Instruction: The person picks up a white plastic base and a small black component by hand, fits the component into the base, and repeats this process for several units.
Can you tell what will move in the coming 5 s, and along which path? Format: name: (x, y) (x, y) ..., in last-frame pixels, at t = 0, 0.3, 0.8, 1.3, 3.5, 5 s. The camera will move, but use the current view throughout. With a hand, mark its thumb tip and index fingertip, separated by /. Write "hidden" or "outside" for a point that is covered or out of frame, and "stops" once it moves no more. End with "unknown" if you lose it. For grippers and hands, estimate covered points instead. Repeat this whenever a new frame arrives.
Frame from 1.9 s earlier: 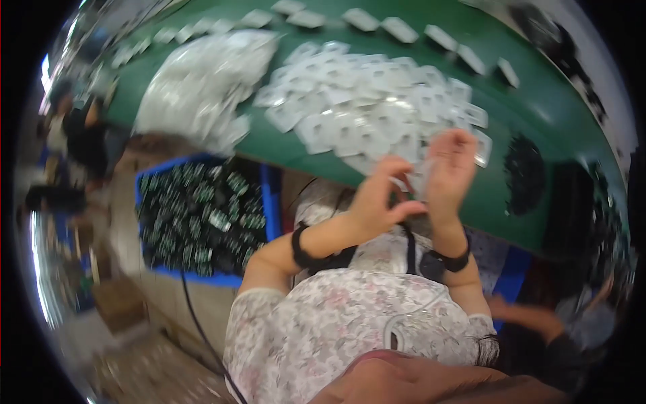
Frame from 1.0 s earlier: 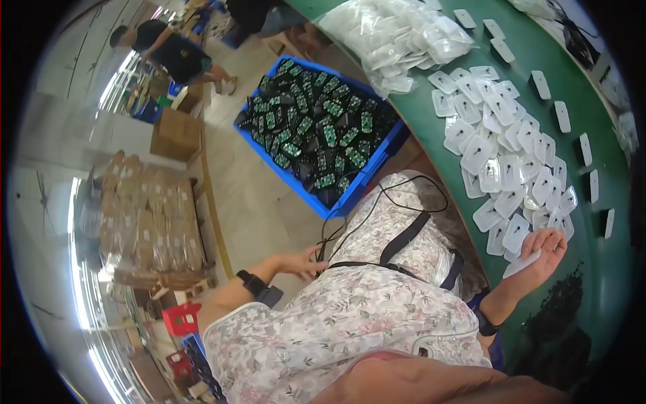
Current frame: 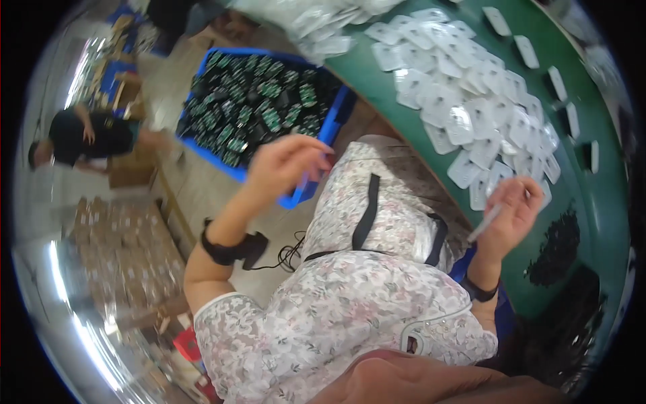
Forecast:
white plastic base: (486, 222) (461, 187) (458, 167) (459, 177) (446, 96) (474, 169)
small black component: hidden hidden (476, 180) (455, 182) (442, 88) hidden
left hand: (309, 159)/(318, 160) (451, 221)/(456, 187) (447, 172)/(454, 171) (443, 186)/(451, 178) (436, 78)/(439, 71) (462, 155)/(469, 147)
right hand: (515, 179)/(516, 175) (499, 152)/(502, 151) (478, 191)/(486, 186) (459, 195)/(468, 196) (571, 234)/(614, 230) (476, 191)/(483, 178)

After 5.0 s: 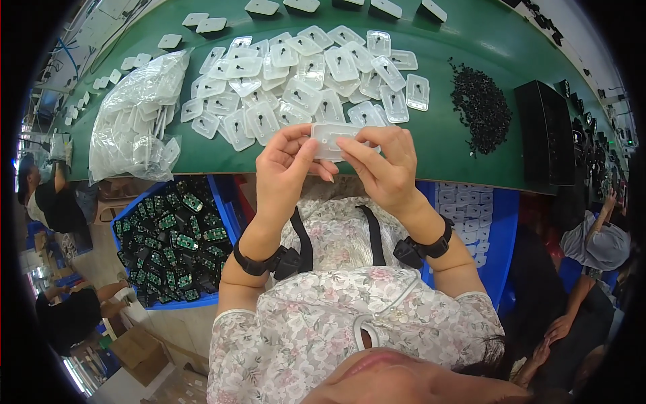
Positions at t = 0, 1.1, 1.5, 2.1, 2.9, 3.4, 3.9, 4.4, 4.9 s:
white plastic base: (333, 140) (342, 141) (340, 145) (361, 155) (306, 164) (324, 158) (327, 169) (312, 168) (209, 114)
small black component: hidden hidden hidden (361, 159) (304, 163) (315, 166) (308, 166) (302, 166) (205, 113)
left hand: (313, 141)/(316, 127) (332, 155)/(336, 143) (333, 156)/(336, 146) (351, 162)/(359, 153) (300, 168)/(304, 158) (315, 174)/(316, 165) (317, 179)/(320, 173) (282, 164)/(284, 154) (197, 114)/(197, 115)
right hand: (354, 152)/(345, 140) (342, 156)/(346, 151) (345, 157)/(348, 148) (367, 167)/(374, 167) (323, 170)/(323, 164) (328, 171)/(335, 169) (330, 176)/(339, 164) (325, 181)/(330, 158) (349, 162)/(347, 152)

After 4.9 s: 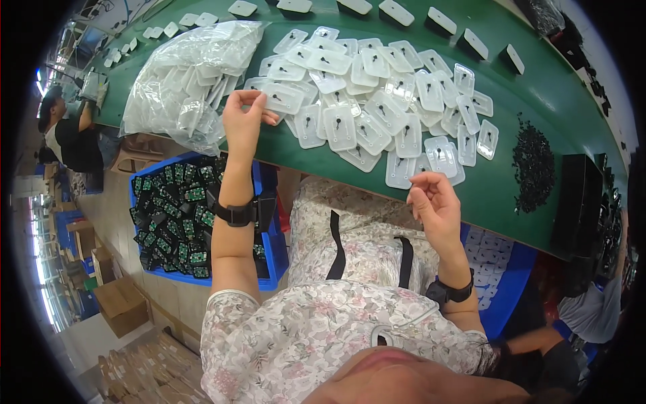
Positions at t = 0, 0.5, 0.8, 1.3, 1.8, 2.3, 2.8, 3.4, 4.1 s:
white plastic base: hidden hidden hidden hidden hidden (349, 181) (385, 200) stops
small black component: hidden hidden hidden hidden hidden (445, 166) (390, 188) (382, 196) (375, 200)
left hand: (262, 93)/(261, 94) (262, 94)/(261, 95) (201, 86)/(193, 84) (194, 86)/(184, 84) (184, 95)/(178, 87) (325, 177)/(319, 171) (377, 202)/(381, 187) (376, 204)/(375, 194) (375, 207)/(377, 197)
right hand: (414, 190)/(414, 179) (452, 184)/(450, 179) (514, 173)/(513, 168) (534, 152)/(537, 153) (543, 151)/(544, 152) (451, 173)/(453, 168) (401, 197)/(403, 191) (391, 204)/(396, 202) (385, 205)/(389, 204)

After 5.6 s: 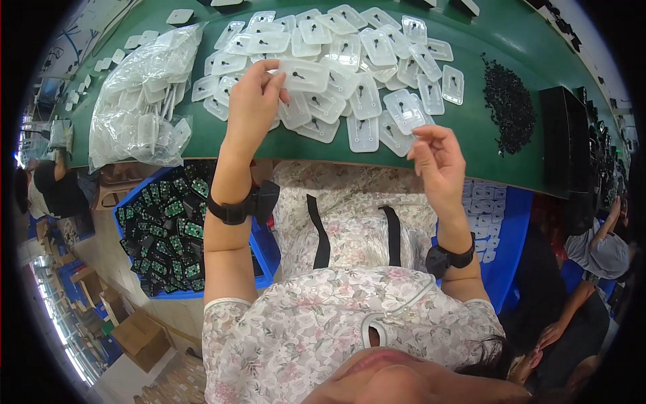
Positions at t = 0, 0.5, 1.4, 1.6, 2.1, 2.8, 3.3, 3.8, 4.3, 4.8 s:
white plastic base: (340, 80) (340, 80) (340, 80) (340, 80) (340, 80) (360, 72) (337, 122) (333, 141) (349, 155) (360, 145)
left hand: (281, 76)/(278, 67) (289, 72)/(281, 60) (307, 90)/(311, 68) (305, 90)/(308, 70) (299, 89)/(302, 72) (293, 75)/(295, 60) (296, 119)/(299, 96) (324, 146)/(319, 114) (335, 161)/(335, 129) (344, 162)/(347, 150)
right hand: (418, 142)/(416, 128) (511, 110)/(516, 109) (508, 106)/(513, 107) (483, 92)/(487, 90) (357, 79)/(371, 77) (386, 76)/(390, 82) (369, 121)/(372, 123) (349, 158)/(353, 146) (358, 163)/(364, 159) (366, 159)/(375, 155)

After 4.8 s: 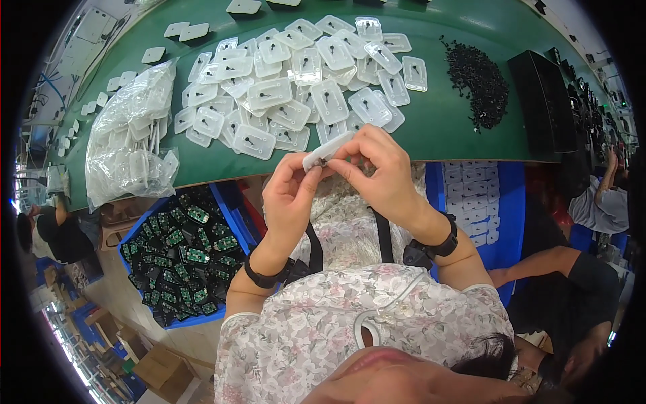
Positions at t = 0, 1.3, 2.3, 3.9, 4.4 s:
white plastic base: (329, 150) (355, 149) (425, 107) stops
white plastic base: hidden hidden hidden (305, 159) (373, 88)
small black component: hidden hidden hidden (473, 54) (422, 56)
left hand: (319, 169)/(320, 157) (328, 161)/(316, 126) (207, 163)/(198, 150) (291, 177)/(289, 175) (400, 100)/(387, 85)
right hand: (339, 162)/(347, 157) (368, 159)/(369, 145) (467, 77)/(473, 77) (480, 56)/(481, 53) (436, 55)/(431, 49)

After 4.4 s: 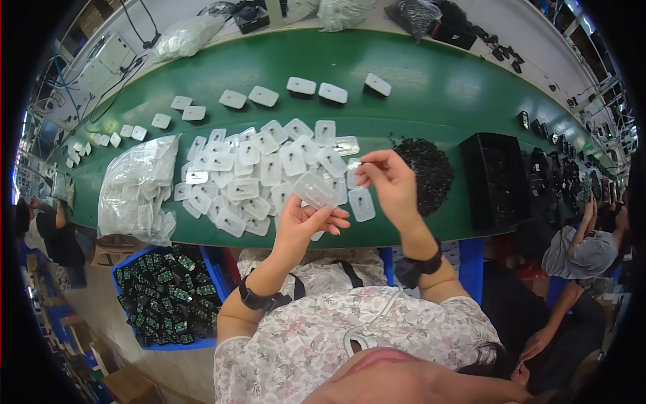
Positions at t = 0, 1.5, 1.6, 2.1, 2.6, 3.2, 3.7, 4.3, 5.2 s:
white plastic base: (316, 192) (270, 207) (269, 200) (278, 198) (290, 207) (361, 173) (355, 175) stops
small black component: (359, 163) (260, 201) (263, 202) (272, 205) (316, 187) (358, 170) (352, 172) stops
left hand: (329, 207)/(325, 191) (277, 214)/(279, 202) (277, 208)/(280, 197) (282, 212)/(282, 208) (288, 216)/(289, 215) (285, 209)/(281, 186) (214, 197)/(212, 188) (153, 194)/(140, 193) (153, 202)/(148, 198)
right hand: (366, 165)/(364, 159) (295, 205)/(292, 201) (298, 207)/(297, 202) (293, 209)/(299, 207) (300, 215)/(308, 201) (367, 183)/(372, 175) (395, 165)/(402, 158) (434, 153)/(438, 155) (423, 149)/(423, 149)

